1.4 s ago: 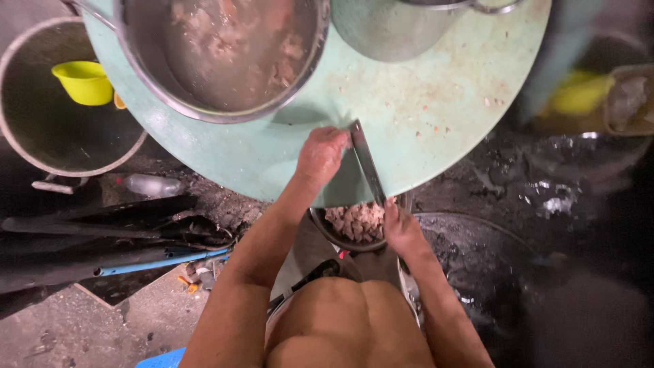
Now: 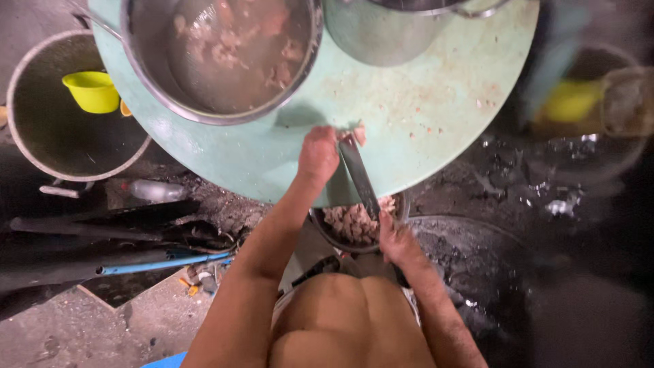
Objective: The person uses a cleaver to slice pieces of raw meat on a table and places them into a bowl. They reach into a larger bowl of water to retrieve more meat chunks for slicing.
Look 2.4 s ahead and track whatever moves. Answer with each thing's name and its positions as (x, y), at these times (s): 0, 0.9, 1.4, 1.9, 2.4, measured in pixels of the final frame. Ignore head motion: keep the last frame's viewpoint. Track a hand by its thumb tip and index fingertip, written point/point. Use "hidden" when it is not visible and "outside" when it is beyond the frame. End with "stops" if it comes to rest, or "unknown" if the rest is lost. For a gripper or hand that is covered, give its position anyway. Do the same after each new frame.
steel cleaver: (361, 181) (397, 190) (393, 193) (397, 194) (392, 187)
piece of raw meat: (350, 135) (369, 209) hidden hidden hidden
piece of raw meat: (291, 50) (291, 50) (291, 50) (270, 74) (361, 150)
left hand: (333, 143)/(333, 140) (364, 234)/(367, 224) (280, 84)/(284, 60) (270, 84)/(275, 77) (358, 148)/(358, 151)
right hand: (383, 213)/(378, 228) (414, 222)/(403, 255) (408, 228)/(400, 262) stops

